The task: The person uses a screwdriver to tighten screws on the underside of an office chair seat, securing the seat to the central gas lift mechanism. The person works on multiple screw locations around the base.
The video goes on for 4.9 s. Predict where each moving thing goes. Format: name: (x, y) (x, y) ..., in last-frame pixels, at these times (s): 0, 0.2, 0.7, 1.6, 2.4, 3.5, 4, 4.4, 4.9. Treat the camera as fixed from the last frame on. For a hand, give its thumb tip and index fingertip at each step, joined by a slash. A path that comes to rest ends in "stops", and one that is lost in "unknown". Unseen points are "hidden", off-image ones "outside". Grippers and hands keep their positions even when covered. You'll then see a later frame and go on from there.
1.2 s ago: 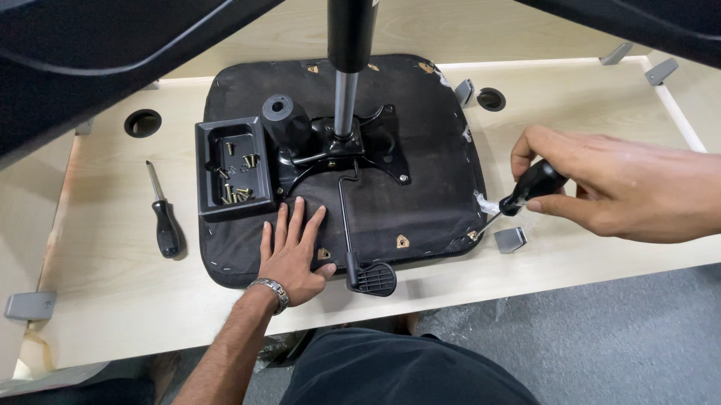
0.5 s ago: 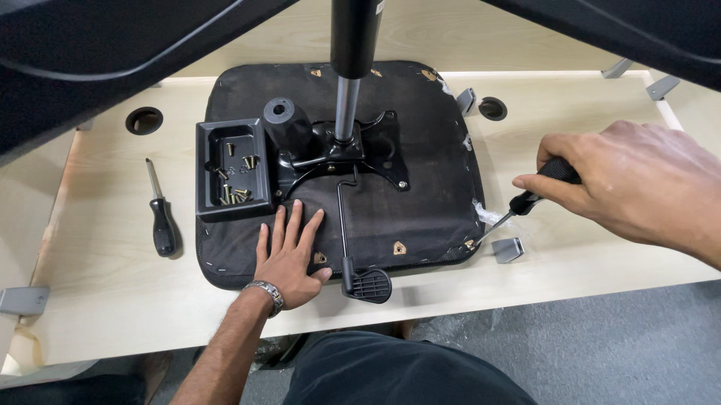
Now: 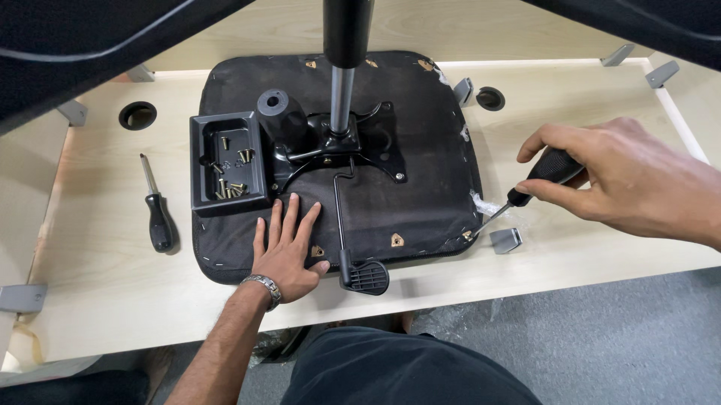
black-handled screwdriver: (523, 194) (523, 191) (530, 189) (536, 198) (531, 206) (523, 200) (521, 203) (529, 201) (537, 213)
right hand: (527, 190)/(534, 167) (526, 181)/(546, 165) (526, 187)/(544, 158) (549, 193)/(591, 190) (539, 201)/(585, 194) (541, 197)/(554, 187) (541, 203)/(549, 197) (544, 207)/(555, 193) (553, 221)/(595, 217)

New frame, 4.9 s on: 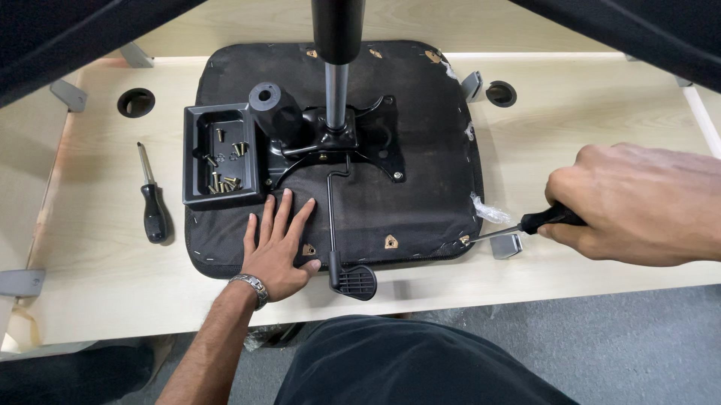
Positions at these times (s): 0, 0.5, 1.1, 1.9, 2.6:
black-handled screwdriver: (532, 223) (527, 202) (530, 223) (533, 217) (524, 201)
left hand: (316, 270)/(310, 202) (315, 269)/(311, 201) (344, 212)/(315, 169) (370, 213)/(368, 200) (264, 187)/(258, 180)
right hand: (547, 234)/(593, 232) (543, 213)/(555, 193) (536, 224)/(592, 229) (553, 226)/(600, 219) (540, 217)/(571, 204)

